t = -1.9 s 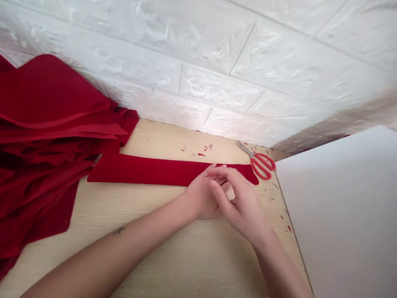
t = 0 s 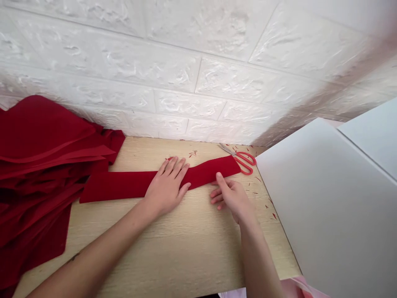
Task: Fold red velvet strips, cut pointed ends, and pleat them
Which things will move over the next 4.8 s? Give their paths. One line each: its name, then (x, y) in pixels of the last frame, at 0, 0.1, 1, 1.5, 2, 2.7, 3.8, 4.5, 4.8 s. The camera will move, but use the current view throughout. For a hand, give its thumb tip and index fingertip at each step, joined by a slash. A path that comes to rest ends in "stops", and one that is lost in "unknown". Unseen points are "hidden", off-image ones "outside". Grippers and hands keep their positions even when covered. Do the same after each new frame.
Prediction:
red velvet strip: (151, 184) (148, 183) (191, 170) (162, 180) (165, 178) (165, 181) (157, 182) (164, 181) (161, 181)
left hand: (188, 182)/(188, 164) (188, 182)/(187, 164) (190, 164)/(187, 153) (224, 154)/(226, 152) (222, 156)/(227, 156) (224, 162)/(225, 164) (223, 157)/(222, 153) (228, 162)/(223, 167) (225, 162)/(223, 167)
right hand: (215, 171)/(212, 185) (217, 170)/(217, 183) (232, 156)/(225, 169) (227, 163)/(219, 180) (226, 164)/(217, 174) (230, 164)/(228, 165) (233, 167)/(231, 169) stops

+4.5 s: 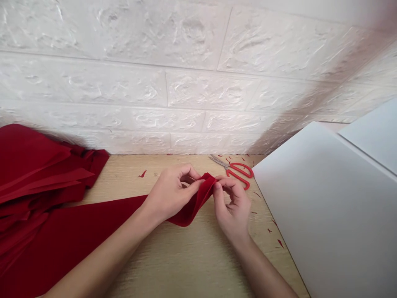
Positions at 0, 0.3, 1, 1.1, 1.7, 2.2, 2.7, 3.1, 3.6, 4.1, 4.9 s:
red velvet strip: (120, 214) (117, 214) (118, 215) (117, 215) (117, 215) (113, 218) (112, 218) (113, 218) (116, 217) (115, 216) (104, 216)
left hand: (207, 180)/(202, 186) (204, 181)/(202, 187) (204, 175)/(200, 173) (203, 176)/(201, 171) (203, 177)/(200, 170) (201, 177)/(198, 168) (201, 179)/(196, 171) (199, 178)/(198, 174) (201, 174)/(201, 177) (201, 177)/(204, 174) (200, 183)/(206, 184)
right hand: (216, 183)/(214, 187) (216, 182)/(214, 186) (212, 185)/(213, 192) (212, 185)/(212, 193) (209, 182)/(208, 191) (206, 188)/(206, 195) (206, 187)/(204, 194) (209, 184)/(208, 193) (210, 184)/(210, 195) (210, 184)/(209, 189) (204, 186)/(201, 188)

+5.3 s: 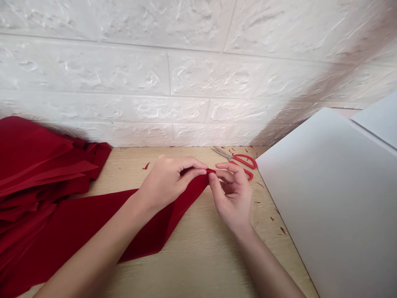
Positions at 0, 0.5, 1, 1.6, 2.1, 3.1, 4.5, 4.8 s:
red velvet strip: (113, 205) (107, 206) (108, 206) (109, 207) (108, 207) (145, 230) stops
left hand: (204, 169)/(210, 172) (206, 173)/(207, 174) (204, 171)/(202, 176) (208, 174)/(209, 173) (205, 173)/(208, 176) (193, 181)/(200, 186) (197, 177)/(202, 180) (194, 180)/(194, 184)
right hand: (210, 175)/(213, 170) (210, 173)/(213, 169) (209, 176)/(214, 172) (210, 176)/(214, 169) (208, 178)/(215, 169) (199, 188)/(205, 186) (203, 184)/(208, 187) (207, 178)/(216, 182)

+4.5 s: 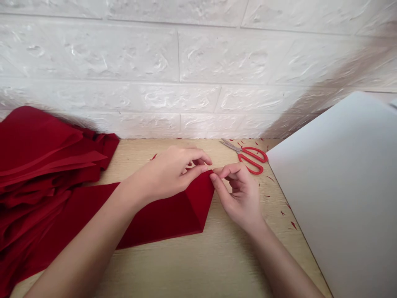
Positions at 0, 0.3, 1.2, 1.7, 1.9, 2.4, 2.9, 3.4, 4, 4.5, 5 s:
left hand: (207, 168)/(212, 171) (204, 171)/(203, 176) (204, 166)/(210, 168) (206, 167)/(212, 166) (204, 163)/(211, 168) (205, 163)/(211, 168) (204, 162)/(208, 165) (214, 174)/(214, 156) (213, 167)/(215, 171) (214, 161)/(218, 157) (214, 161)/(216, 170)
right hand: (213, 175)/(219, 178) (218, 170)/(227, 174) (220, 172)/(217, 171) (222, 171)/(220, 170) (221, 173)/(217, 172) (221, 171)/(221, 165) (222, 171)/(231, 151) (226, 170)/(233, 155) (228, 170)/(231, 162) (230, 166)/(229, 166) (227, 168)/(227, 168)

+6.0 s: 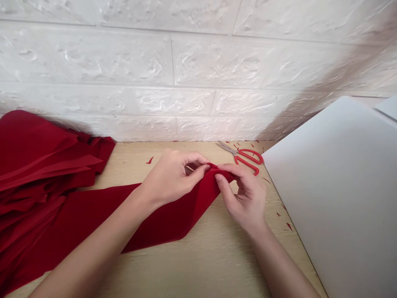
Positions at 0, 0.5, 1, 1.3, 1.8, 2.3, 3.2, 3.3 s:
red velvet strip: (158, 223) (161, 225) (160, 226) (160, 224) (162, 224) (164, 227) stops

